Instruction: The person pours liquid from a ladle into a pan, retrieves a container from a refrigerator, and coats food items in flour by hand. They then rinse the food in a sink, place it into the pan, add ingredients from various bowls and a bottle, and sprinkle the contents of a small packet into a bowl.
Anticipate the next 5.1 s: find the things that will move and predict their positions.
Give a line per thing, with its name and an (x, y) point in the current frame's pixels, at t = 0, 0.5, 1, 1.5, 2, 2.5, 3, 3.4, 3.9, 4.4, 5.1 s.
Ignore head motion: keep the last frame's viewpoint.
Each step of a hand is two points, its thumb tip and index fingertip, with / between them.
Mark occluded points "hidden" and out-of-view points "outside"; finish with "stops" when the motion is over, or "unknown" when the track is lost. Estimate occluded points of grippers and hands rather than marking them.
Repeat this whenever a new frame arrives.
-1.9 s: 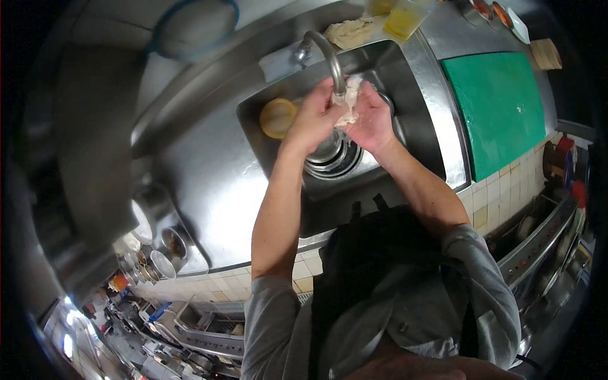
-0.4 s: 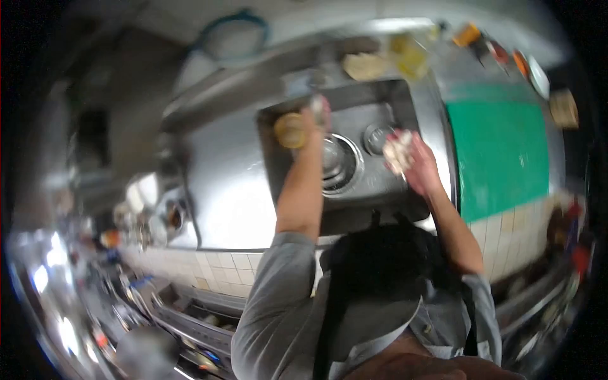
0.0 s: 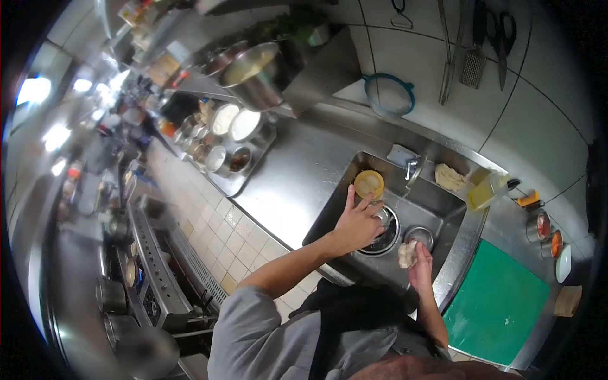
pale raw meat pieces: (408, 254) (398, 250) (370, 244) (373, 238) (371, 237) (352, 225) (318, 234) (300, 226) (305, 216) (321, 208) (289, 220)
green bok choy: hidden hidden hidden hidden (238, 58) (164, 104) (315, 198) (286, 179) (311, 200) (335, 191) (304, 209)
left hand: (374, 223)/(380, 218) (250, 32)/(254, 31) (289, 21)/(283, 21) (270, 14)/(276, 7) (219, 15)/(226, 16) (154, 112)/(167, 100) (316, 208)/(314, 197) (280, 195)/(285, 179) (194, 123)/(192, 115) (176, 67)/(178, 63) (218, 47)/(220, 48)
right hand: (421, 243)/(412, 242) (417, 245)/(405, 238) (390, 243)/(380, 235) (393, 235)/(382, 228) (391, 235)/(381, 227) (370, 218)/(361, 212) (326, 217)/(321, 208) (305, 211)/(309, 199) (316, 211)/(320, 206) (331, 210)/(335, 201) (292, 223)/(303, 218)

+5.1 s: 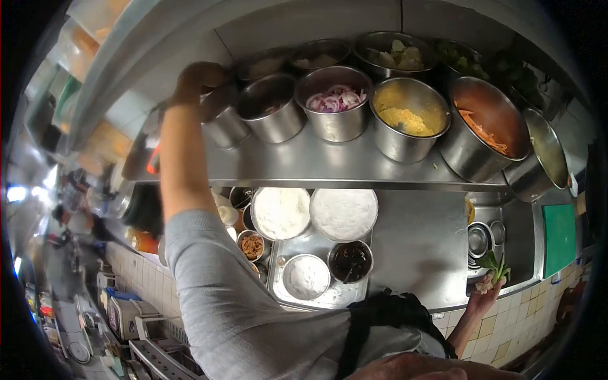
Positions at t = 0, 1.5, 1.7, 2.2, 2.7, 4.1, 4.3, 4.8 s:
pale raw meat pieces: (485, 284) (432, 265) (411, 294) (339, 371) outside outside outside outside
green bok choy: (495, 266) (419, 245) (390, 285) (320, 372) outside outside outside outside
left hand: (225, 79)/(223, 83) outside outside outside outside outside outside outside
right hand: (499, 283)/(498, 273) (439, 253)/(431, 243) (411, 284)/(398, 277) (326, 367)/(318, 364) outside outside outside outside

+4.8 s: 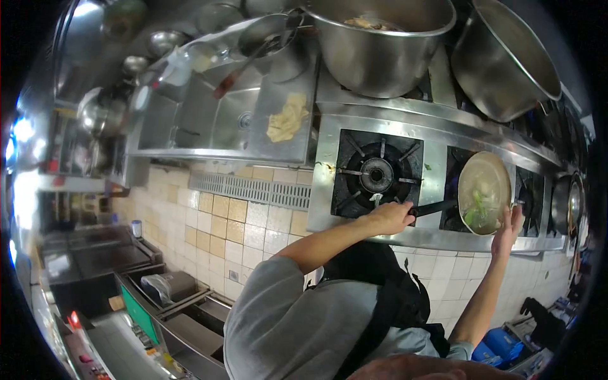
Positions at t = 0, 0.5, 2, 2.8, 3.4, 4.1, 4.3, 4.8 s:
steel ladle with wooden grip: (249, 64) (252, 57) (517, 364) outside outside outside outside outside
left hand: (410, 218)/(406, 208) (241, 77)/(230, 71) (473, 376)/(477, 366) outside outside outside outside outside
right hand: (508, 209)/(516, 205) (492, 276)/(494, 268) outside outside outside outside outside outside

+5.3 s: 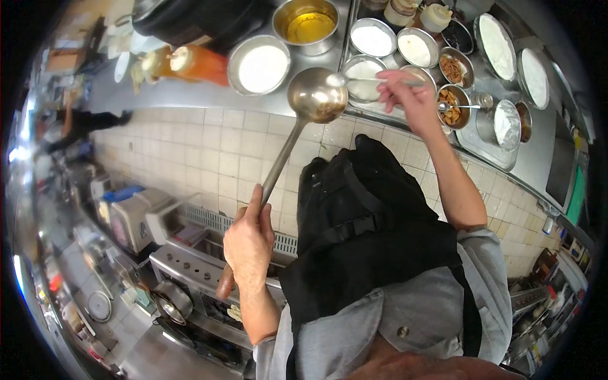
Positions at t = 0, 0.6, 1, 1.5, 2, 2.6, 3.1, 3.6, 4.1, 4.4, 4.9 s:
steel ladle with wooden grip: (288, 148) (286, 133) (291, 129) (291, 123) (288, 125) (297, 114) (303, 113) (316, 111) stops
small metal spoon: (369, 81) (382, 39) (391, 39) (382, 37) (392, 37) (411, 44) (427, 88) (420, 90) (426, 97) stops
left hand: (266, 208)/(258, 187) (266, 201)/(254, 180) (269, 192)/(259, 172) (268, 188)/(259, 167) (267, 190)/(258, 169) (269, 175)/(261, 155) (268, 183)/(259, 160) (277, 181)/(269, 156) stops
right hand: (389, 83)/(378, 80) (386, 41)/(381, 38) (408, 38)/(398, 36) (392, 37)/(386, 35) (410, 34)/(400, 33) (431, 51)/(421, 46) (440, 90)/(434, 85) (432, 94)/(424, 91) (438, 100)/(431, 97) stops

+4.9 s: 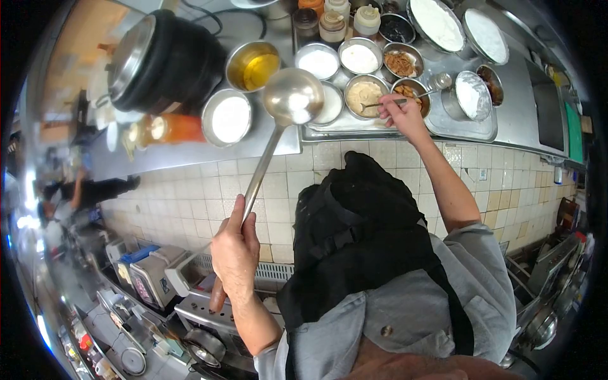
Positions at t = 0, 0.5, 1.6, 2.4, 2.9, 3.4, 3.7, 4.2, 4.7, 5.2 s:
steel ladle with wooden grip: (269, 151) (273, 151) (273, 155) (251, 169) (226, 215) (220, 268) (224, 277) (295, 327) outside outside
small metal spoon: (379, 104) (381, 102) (384, 93) (378, 107) (367, 97) (367, 97) (367, 97) hidden hidden hidden
squeeze bottle of dark sauce: (333, 28) (333, 28) (333, 28) (333, 28) (333, 28) (332, 14) (339, 14) (267, 82) (297, 295) (318, 364)
left hand: (250, 217)/(239, 199) (253, 215)/(242, 197) (254, 211)/(245, 192) (240, 233)/(230, 217) (234, 281)/(221, 271) (241, 311)/(228, 305) (253, 312)/(245, 312) (327, 334)/(327, 332) outside outside
right hand: (386, 102)/(380, 102) (390, 105)/(385, 101) (407, 96)/(398, 94) (385, 110)/(382, 103) (341, 48)/(353, 25) (321, 35)/(339, 18) (327, 18)/(340, 1) (263, 68)/(239, 64) (295, 310)/(262, 285) (320, 375)/(295, 357)

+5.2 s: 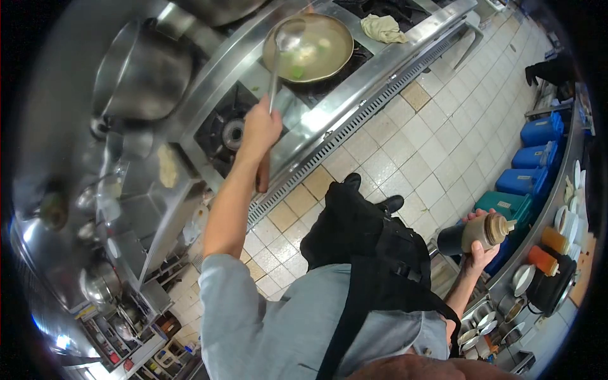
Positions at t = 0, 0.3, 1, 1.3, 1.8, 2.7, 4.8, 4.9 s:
steel ladle with wooden grip: (274, 85) (272, 82) (280, 85) (287, 89) (255, 90) (222, 138) hidden hidden
squeeze bottle of dark sauce: (473, 235) (468, 228) (469, 223) (465, 220) (448, 150) (401, 72) hidden (488, 354)
left hand: (276, 109)/(268, 96) (276, 99)/(269, 95) (282, 104)/(282, 104) (289, 102)/(291, 104) (261, 125)/(254, 113) (233, 170)/(222, 164) unknown
right hand: (478, 243)/(493, 210) (470, 233)/(485, 202) (469, 226)/(486, 197) (462, 222)/(481, 194) (430, 145)/(446, 119) (376, 72)/(380, 54) unknown

